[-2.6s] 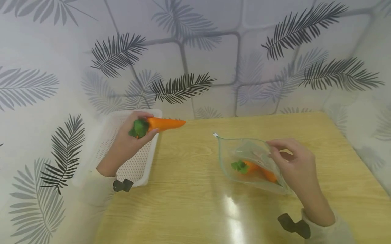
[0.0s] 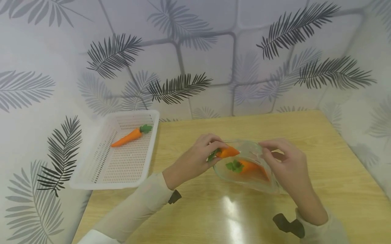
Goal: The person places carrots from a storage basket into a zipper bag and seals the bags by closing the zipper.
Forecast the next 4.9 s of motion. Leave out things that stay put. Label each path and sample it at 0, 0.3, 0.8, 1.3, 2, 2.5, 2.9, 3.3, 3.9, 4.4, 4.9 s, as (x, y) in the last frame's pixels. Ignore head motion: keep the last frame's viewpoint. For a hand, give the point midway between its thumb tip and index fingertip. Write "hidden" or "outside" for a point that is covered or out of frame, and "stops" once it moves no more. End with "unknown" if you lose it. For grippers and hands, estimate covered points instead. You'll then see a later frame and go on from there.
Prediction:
clear zipper bag with green seal: (247, 165) (246, 165) (246, 166) (246, 165) (250, 162) (255, 163) stops
orange toy carrot with green leaves: (226, 152) (233, 159) (242, 163) (243, 163) (246, 161) (250, 161) (249, 162) (249, 163) (249, 164) stops
orange toy carrot with green leaves: (131, 136) (131, 136) (131, 136) (131, 136) (131, 136) (131, 136) (131, 136) (137, 133) (138, 133) (139, 138) (140, 130)
left hand: (223, 151) (223, 151) (219, 148) (197, 137) (144, 120) (129, 120) (137, 127) (145, 132) (145, 134) (146, 139) (145, 131)
right hand: (258, 147) (257, 146) (259, 147) (260, 145) (268, 142) (276, 142) (276, 142) (276, 143) (278, 145) (274, 146) (273, 145)

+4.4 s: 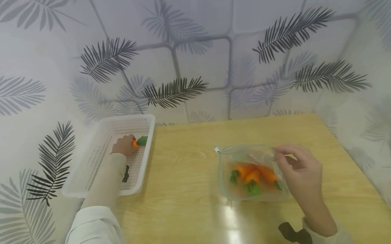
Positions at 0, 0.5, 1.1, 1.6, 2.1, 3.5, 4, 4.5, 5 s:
orange toy carrot with green leaves: (134, 144) (135, 136) (132, 121) (170, 134) (199, 165) (233, 166) (241, 169) (249, 169) (246, 168)
left hand: (142, 143) (141, 135) (138, 119) (167, 130) (191, 153) (224, 165) (227, 162) (217, 154) (197, 153)

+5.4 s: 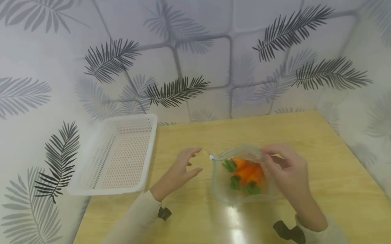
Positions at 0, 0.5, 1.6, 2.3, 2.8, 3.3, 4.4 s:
clear zipper bag with green seal: (243, 174) (242, 177) (241, 170) (226, 159) (227, 161) (234, 163) (234, 158)
orange toy carrot with green leaves: (239, 164) (239, 166) (231, 159) (216, 168) (205, 174) (213, 185) (215, 178)
left hand: (202, 156) (215, 157) (203, 146) (189, 140) (182, 142) (184, 138) (184, 138)
right hand: (258, 153) (258, 156) (269, 153) (257, 168) (272, 153) (279, 130) (279, 125)

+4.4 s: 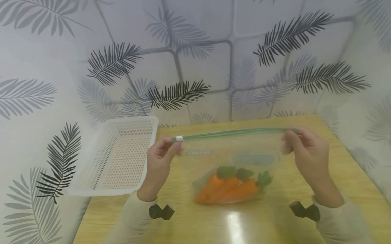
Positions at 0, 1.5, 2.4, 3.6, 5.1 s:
left hand: (182, 143) (187, 140) (191, 145) stops
right hand: (279, 133) (256, 123) (192, 143) (191, 142) (229, 142)

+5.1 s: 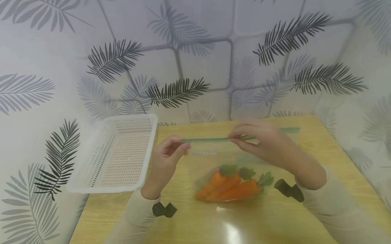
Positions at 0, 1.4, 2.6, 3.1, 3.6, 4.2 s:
clear zipper bag with green seal: (232, 166) (233, 165) (232, 163) (228, 148) (220, 125) (218, 106)
orange toy carrot with green leaves: (212, 183) (213, 183) (211, 183) (208, 169) (207, 147) (207, 125)
left hand: (189, 144) (185, 143) (185, 139) (183, 124) (178, 101) (182, 84)
right hand: (229, 139) (281, 134) (281, 129) (275, 116) (256, 94) (249, 76)

